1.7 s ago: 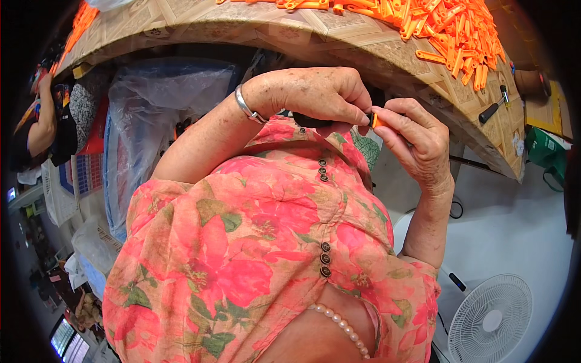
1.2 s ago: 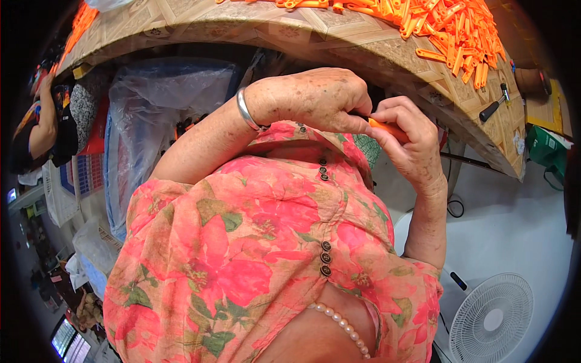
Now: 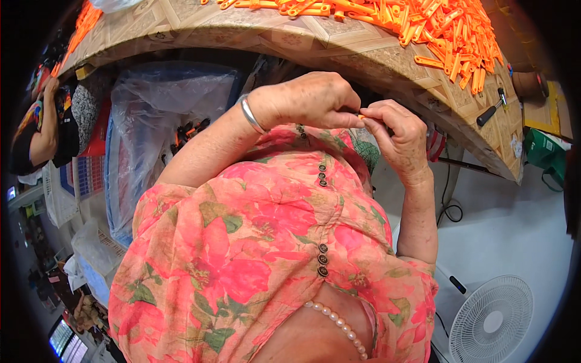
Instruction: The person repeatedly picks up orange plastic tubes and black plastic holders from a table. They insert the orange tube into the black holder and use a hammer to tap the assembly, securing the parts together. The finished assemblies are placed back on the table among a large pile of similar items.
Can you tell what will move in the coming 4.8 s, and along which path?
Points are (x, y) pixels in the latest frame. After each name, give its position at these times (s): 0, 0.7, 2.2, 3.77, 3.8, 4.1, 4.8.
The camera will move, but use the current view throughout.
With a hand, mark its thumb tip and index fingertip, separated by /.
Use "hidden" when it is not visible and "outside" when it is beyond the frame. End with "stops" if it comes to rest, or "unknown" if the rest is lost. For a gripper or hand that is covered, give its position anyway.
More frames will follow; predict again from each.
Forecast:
black plastic pasta spoon head: (350, 112) (322, 114) (330, 119) hidden hidden hidden (349, 129)
orange plastic handle: (365, 118) (376, 109) (386, 105) (388, 92) (388, 92) (386, 94) (368, 115)
left hand: (359, 118)/(341, 119) (359, 100)/(373, 109) (358, 103)/(377, 105) (366, 103)/(370, 101) (366, 103)/(368, 100) (361, 102)/(363, 100) (354, 115)/(354, 110)
right hand: (367, 120)/(369, 113) (379, 106)/(381, 98) (385, 111)/(382, 97) (404, 87)/(406, 80) (402, 87)/(405, 80) (393, 90)/(406, 76) (368, 116)/(375, 115)

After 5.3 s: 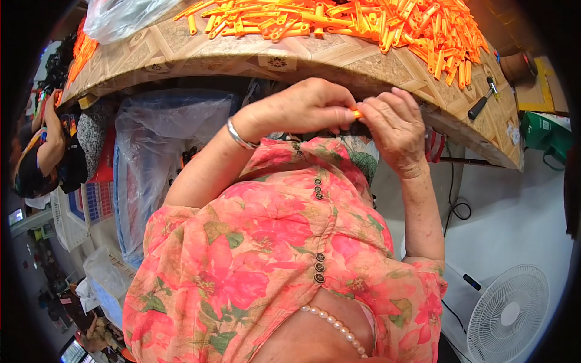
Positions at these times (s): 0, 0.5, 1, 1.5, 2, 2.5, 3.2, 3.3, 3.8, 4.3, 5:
small hammer with black grip: (483, 100) (483, 100) (489, 103) (404, 96) (383, 86) (383, 71) (380, 97) (391, 86) (377, 93) (383, 83) (389, 71)
black plastic pasta spoon head: (313, 135) (329, 113) (334, 112) (337, 110) stops
orange plastic handle: (358, 114) (364, 68) (365, 62) (362, 60) (358, 55) (357, 56) (355, 56) (354, 55) stops
left hand: (348, 113)/(354, 110) (349, 90)/(362, 89) (349, 90)/(361, 87) (352, 88)/(361, 85) (351, 81)/(359, 84) (351, 82)/(360, 83) (349, 83)/(360, 84) stops
right hand: (369, 117)/(366, 105) (380, 80)/(373, 61) (479, 119)/(488, 117) (415, 139)/(417, 116) (402, 127)/(396, 98) (405, 111)/(399, 82) (403, 140)/(397, 110) (404, 138)/(400, 108) (399, 135)/(393, 105) (399, 131)/(394, 102) (401, 120)/(394, 91)

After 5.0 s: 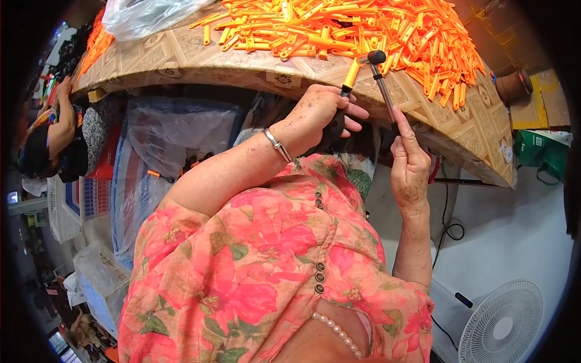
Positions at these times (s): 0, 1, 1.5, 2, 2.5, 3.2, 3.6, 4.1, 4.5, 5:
small hammer with black grip: (385, 92) (377, 110) (401, 95) (471, 131) (489, 126) (480, 120) stops
black plastic pasta spoon head: (335, 123) (331, 123) (350, 112) (311, 86) (180, 169) hidden hidden hidden hidden hidden
orange plastic handle: (352, 73) (349, 77) (359, 77) (313, 54) (154, 157) hidden hidden hidden hidden hidden
orange plastic handle: hidden hidden hidden hidden hidden hidden (261, 23) (279, 16) (370, 96) (400, 81)
left hand: (346, 98)/(354, 102) (339, 100)/(347, 101) (348, 103)/(359, 100) (308, 94)/(316, 81) (169, 160)/(168, 159) (236, 47)/(232, 26) (259, 30)/(259, 26) (272, 20)/(275, 15) (356, 92)/(359, 86) (339, 80)/(343, 65)
right hand: (395, 138)/(389, 111) (389, 150)/(390, 124) (400, 142)/(403, 114) (461, 138)/(469, 128) (483, 124)/(492, 125) (462, 113)/(482, 111) (463, 117)/(479, 114) (457, 123)/(472, 117) (373, 109)/(384, 83) (406, 86)/(412, 74)

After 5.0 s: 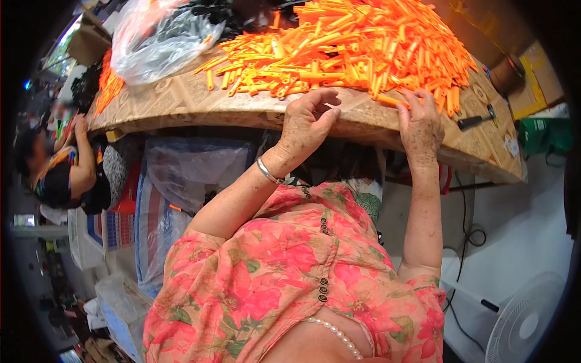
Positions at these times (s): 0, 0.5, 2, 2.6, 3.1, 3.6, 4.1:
orange plastic handle: (393, 102) (361, 77) (380, 77) (415, 106) (401, 104) stops
black plastic pasta spoon head: hidden hidden (222, 33) (359, 115) (364, 130) (364, 124) (336, 108)
left hand: (336, 110)/(338, 95) (305, 80)/(304, 66) (227, 39)/(231, 33) (359, 122)/(374, 116) (361, 132)/(384, 136) (365, 135)/(375, 126) (336, 105)/(354, 109)
right hand: (400, 105)/(404, 92) (362, 83)/(370, 74) (388, 92)/(393, 88) (409, 122)/(414, 117) (397, 113)/(397, 112) (388, 120)/(383, 119) (399, 109)/(398, 98)

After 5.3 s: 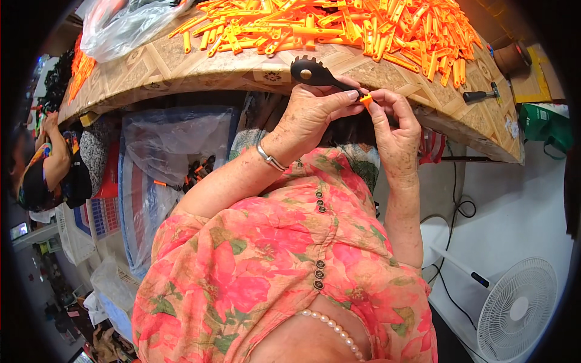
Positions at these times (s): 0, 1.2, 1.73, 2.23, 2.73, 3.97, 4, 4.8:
orange plastic handle: (369, 103) (386, 113) (387, 119) (382, 125) (375, 118) (373, 127) (373, 127) (342, 74)
black plastic pasta spoon head: (321, 76) (328, 77) (332, 79) (338, 77) (338, 74) hidden hidden (319, 130)
left hand: (354, 94)/(358, 84) (363, 98)/(367, 90) (369, 115)/(370, 100) (368, 118)/(368, 106) (367, 119)/(368, 110) (362, 145)/(347, 155) (363, 142)/(344, 153) (335, 90)/(337, 111)
right hand: (372, 104)/(373, 94) (378, 110)/(381, 101) (373, 113)/(377, 110) (370, 120)/(375, 120) (368, 119)/(371, 120) (367, 135)/(371, 134) (367, 134)/(371, 133) (476, 86)/(479, 83)

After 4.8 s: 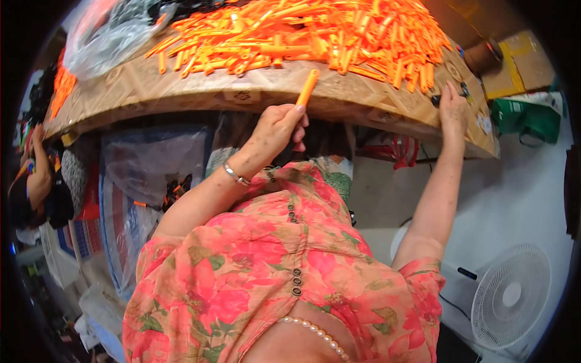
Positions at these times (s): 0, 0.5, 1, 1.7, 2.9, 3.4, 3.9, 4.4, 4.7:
small hammer with black grip: (448, 97) (463, 101) (330, 100) (331, 98) (325, 96) (320, 105) (339, 98) (316, 103) (317, 100)
orange plastic handle: (308, 89) (298, 77) (300, 75) (298, 77) (297, 76) (295, 76) (296, 76) (293, 82) (294, 81)
black plastic pasta spoon head: (289, 145) (290, 129) stops
left hand: (302, 105)/(305, 125) (298, 90)/(304, 112) (299, 90)/(303, 109) (295, 96)/(306, 105) stops
right hand: (443, 86)/(446, 83) (448, 114)/(462, 103) (350, 130)/(345, 103) (349, 131)/(344, 104) (347, 126)/(340, 100) (343, 136)/(337, 108) (349, 135)/(344, 108) (340, 133)/(332, 106) (342, 130)/(332, 104)

